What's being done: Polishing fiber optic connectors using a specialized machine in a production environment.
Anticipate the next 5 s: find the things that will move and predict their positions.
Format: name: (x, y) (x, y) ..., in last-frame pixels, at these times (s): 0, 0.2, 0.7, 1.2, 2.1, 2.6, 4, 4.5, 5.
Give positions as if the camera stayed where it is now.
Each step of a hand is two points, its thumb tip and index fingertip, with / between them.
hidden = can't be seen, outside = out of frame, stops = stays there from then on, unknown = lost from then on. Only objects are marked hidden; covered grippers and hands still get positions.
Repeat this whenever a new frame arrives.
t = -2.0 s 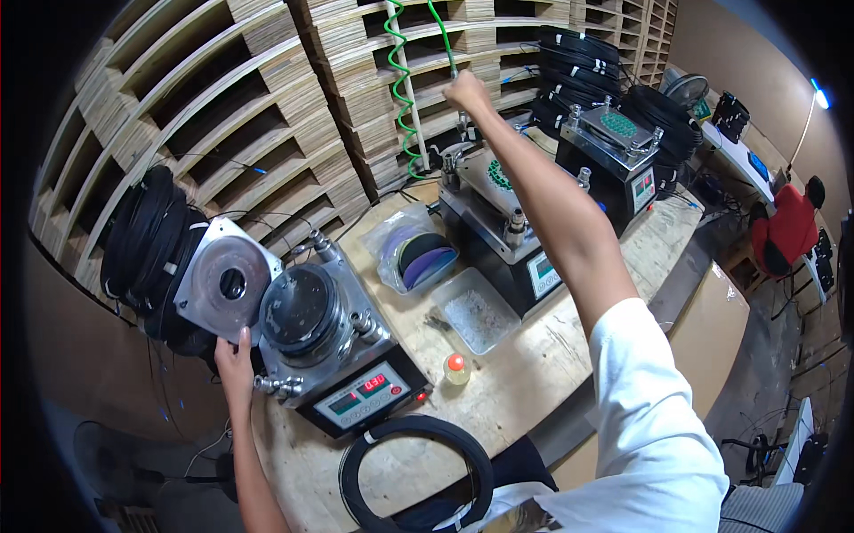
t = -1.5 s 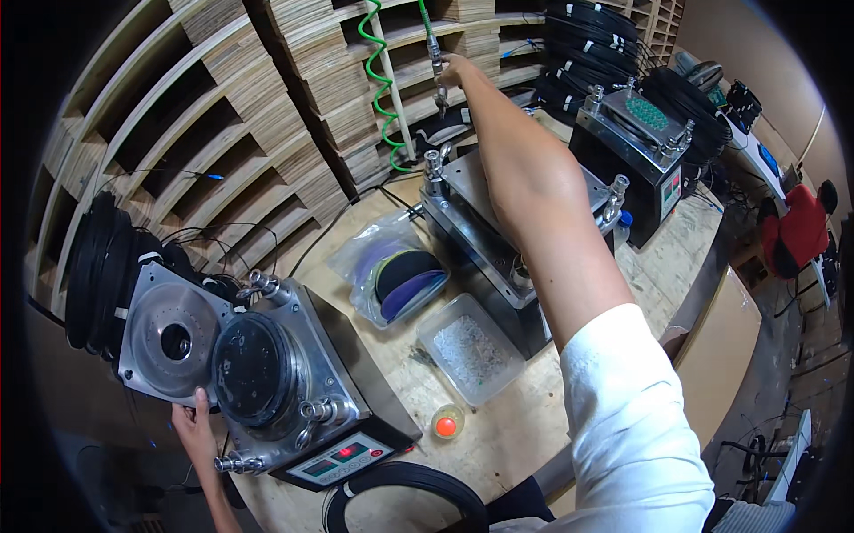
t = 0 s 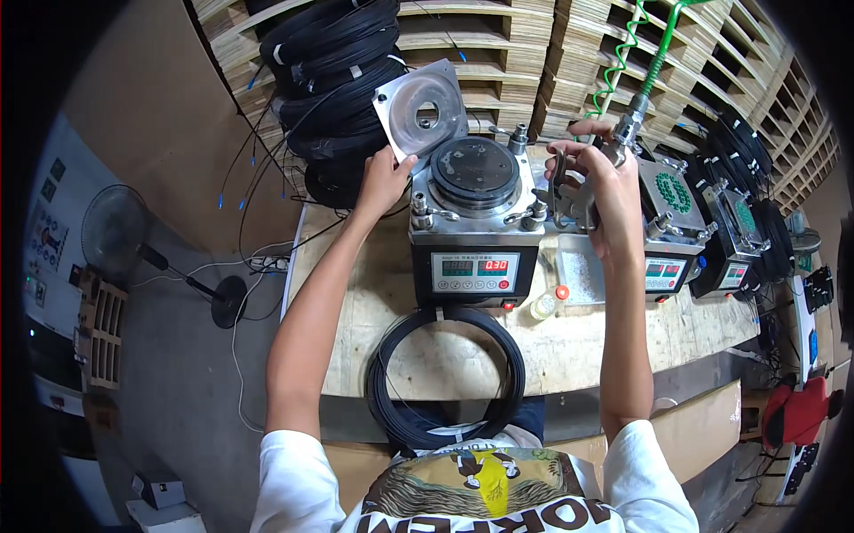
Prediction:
metal spray gun with green hose: (587, 187) (573, 197) (562, 181) (514, 100) (628, 201) (638, 235) (598, 167) (626, 177) (621, 135)
left hand: (414, 158)/(405, 156) (412, 158)/(403, 157) (414, 157)/(405, 156) (417, 159)/(409, 158) (448, 159)/(431, 151) (459, 195)/(466, 178) (456, 154)/(466, 133) (463, 190)/(478, 174) (398, 151)/(376, 138)
right hand: (577, 148)/(572, 133) (567, 155)/(566, 145) (565, 138)/(561, 130) (536, 37)/(527, 35) (627, 154)/(620, 144) (623, 198)/(620, 183) (594, 126)/(585, 119) (622, 137)/(614, 127) (608, 116)/(619, 133)

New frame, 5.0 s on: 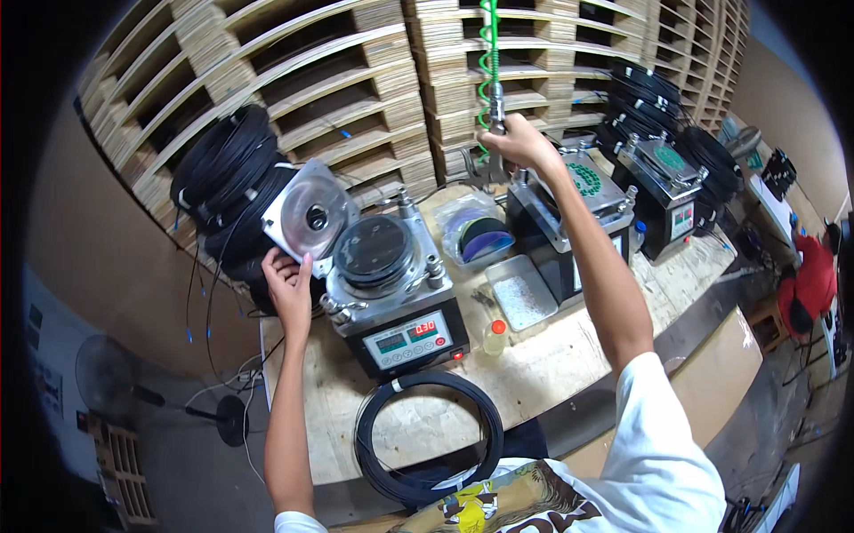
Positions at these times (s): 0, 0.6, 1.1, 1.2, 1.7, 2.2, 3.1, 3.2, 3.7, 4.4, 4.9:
metal spray gun with green hose: (491, 157) (541, 128) (508, 133) stops
small clear bottle with orange cap: (495, 338) (495, 338) (495, 338) (495, 338) (504, 295) (404, 228) (395, 241) (378, 241) (460, 235) (489, 332) (486, 336)
left hand: (306, 257)/(285, 251) (312, 259)/(312, 274) (319, 254)/(314, 260) (320, 255)/(315, 260) (325, 257)/(318, 264) (331, 254)/(326, 262) (328, 257)/(324, 263) (332, 257)/(326, 265) (322, 255)/(314, 268) (319, 257)/(313, 267) (332, 259)/(325, 259)
right hand: (480, 140)/(498, 150) (532, 110)/(542, 106) (537, 265)/(532, 255) (519, 320)/(522, 300) (490, 313)/(504, 283) (429, 230)/(397, 208) (419, 238)/(389, 226) (402, 238)/(375, 224) (455, 246)/(456, 207) (481, 348)/(487, 309) (329, 174)/(326, 174)

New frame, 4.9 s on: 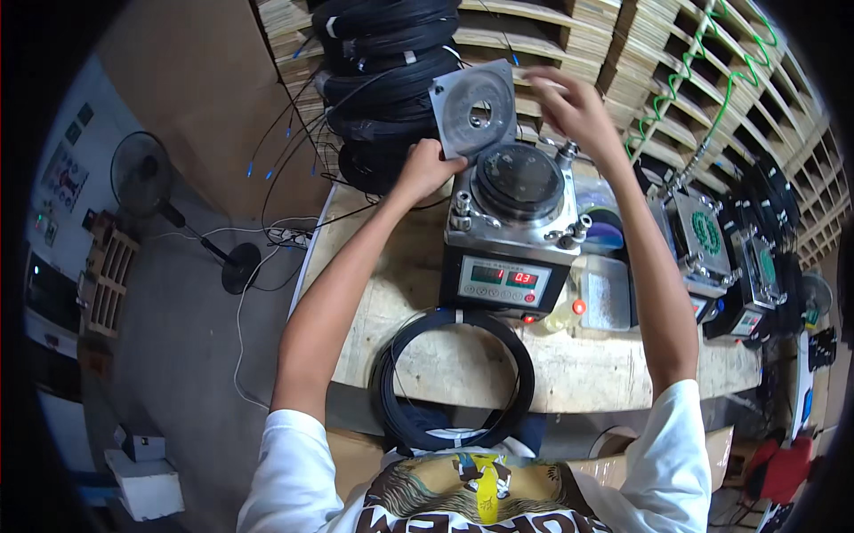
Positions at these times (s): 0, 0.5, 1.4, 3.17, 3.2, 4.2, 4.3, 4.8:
square metal polishing fixture plate with blue ring: (476, 112) (504, 112) (528, 166) (526, 175) stops
left hand: (465, 162)/(454, 157) (481, 153)/(473, 148) (476, 163)/(466, 149) (429, 311)/(428, 326) (430, 311)/(429, 325) (439, 316)/(437, 307) (449, 313)/(446, 304) (492, 325)/(494, 313)
right hand: (533, 83)/(522, 81) (517, 62)/(528, 83) (566, 177)/(569, 169) (503, 325)/(502, 329) (503, 324)/(503, 328) (495, 322)/(497, 315) (500, 323)/(501, 313) (505, 327)/(500, 322)

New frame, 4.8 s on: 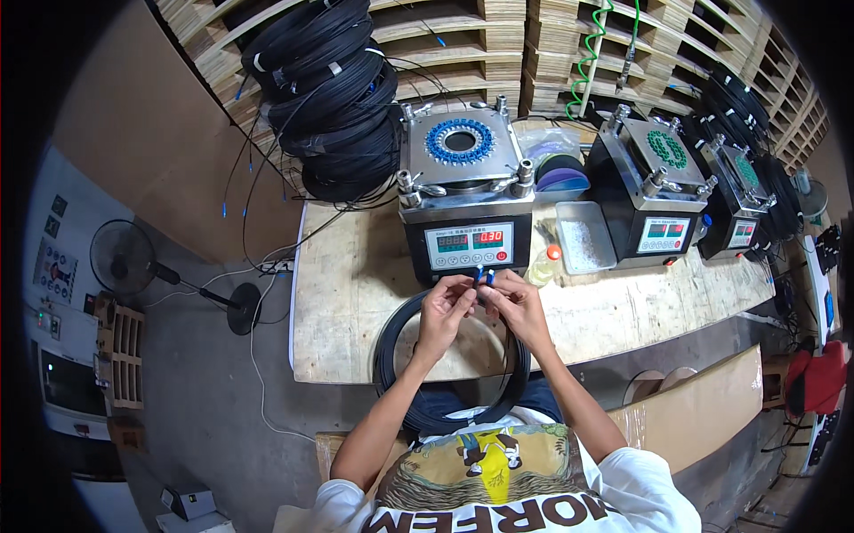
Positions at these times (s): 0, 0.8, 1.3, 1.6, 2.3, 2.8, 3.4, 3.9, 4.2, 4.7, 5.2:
coiled black fiber cable with blue connectors: (451, 361) (452, 358) (456, 358) (465, 357) (470, 356) (458, 356) (447, 355) (449, 355) (449, 355) (459, 355) (473, 356)
left hand: (471, 292)/(471, 281) (490, 293)/(495, 282) (495, 292)/(500, 284) (496, 297)/(501, 298) (503, 301)/(506, 305) (503, 297)/(508, 299) (503, 298)/(510, 292) (502, 300)/(509, 298) (501, 300)/(507, 300) (507, 299)/(512, 299) (495, 310)/(499, 312)
right hand: (484, 292)/(478, 288) (487, 298)/(481, 298) (486, 302)/(480, 298) (558, 255)/(556, 247) (585, 240)/(580, 236) (589, 236)/(589, 235) (517, 290)/(514, 280) (515, 294)/(511, 284) (513, 296)/(507, 283) (540, 274)/(532, 264) (579, 249)/(578, 247)

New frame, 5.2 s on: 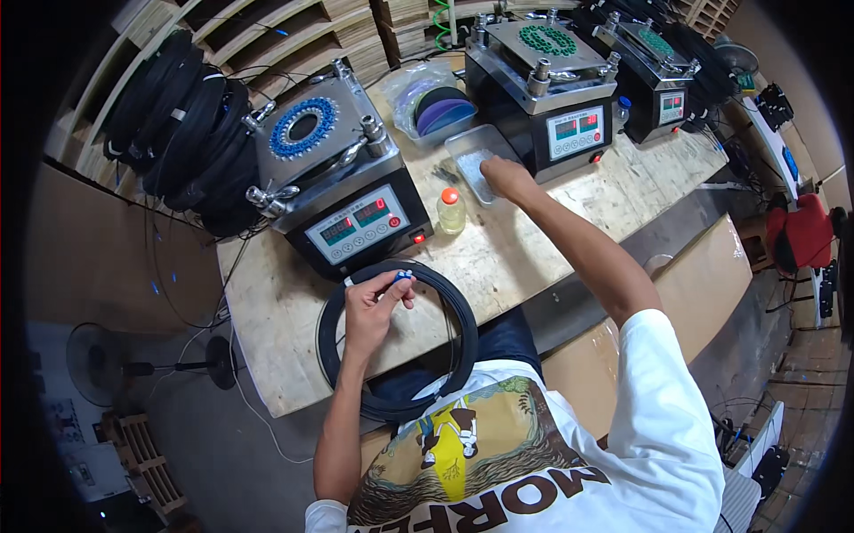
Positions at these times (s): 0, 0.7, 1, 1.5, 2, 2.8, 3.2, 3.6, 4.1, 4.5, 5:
left hand: (406, 281)/(414, 279) (406, 279)/(412, 277) (410, 279)/(415, 277) (415, 277)/(418, 271) (409, 277)/(414, 271) (376, 266)/(375, 257) (301, 294)/(286, 277) (340, 294)/(335, 293) (347, 332)/(345, 305) (346, 332)/(338, 315) (348, 333)/(340, 319)
right hand: (490, 176)/(490, 175) (499, 153)/(493, 146) (439, 222)/(433, 213) (418, 261)/(412, 255) (416, 269)/(407, 260) (405, 283)/(391, 268) (407, 264)/(393, 252) (407, 260)/(398, 249) (406, 257)/(383, 242) (369, 286)/(401, 274) (357, 292)/(378, 275)

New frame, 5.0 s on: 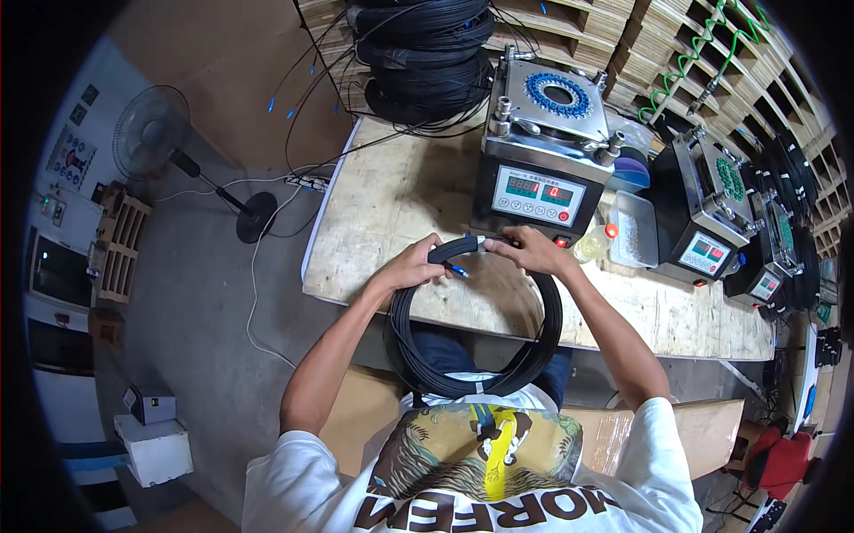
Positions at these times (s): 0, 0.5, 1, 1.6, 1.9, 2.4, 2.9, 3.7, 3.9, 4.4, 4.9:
coiled black fiber cable with blue connectors: (475, 317) (469, 317) (382, 255) (385, 216) (381, 217) (382, 211) (383, 213) (378, 210) (384, 210) (381, 207) (379, 204)
left hand: (441, 272)/(443, 256) (442, 268)/(433, 262) (348, 199)/(339, 197) (347, 179)/(346, 176) (344, 181)/(342, 166) (345, 178)/(338, 141) (348, 174)/(344, 160) (338, 181)/(342, 160) (342, 176)/(346, 156) (317, 175)/(302, 164) (327, 208)/(314, 196)
right hand: (486, 246)/(501, 247) (482, 256)/(494, 245) (387, 192)/(393, 186) (396, 164)/(392, 153) (388, 166)/(381, 150) (403, 163)/(382, 142) (398, 164)/(392, 145) (398, 158)/(386, 148) (399, 155)/(392, 141) (416, 159)/(417, 136) (434, 177)/(438, 153)

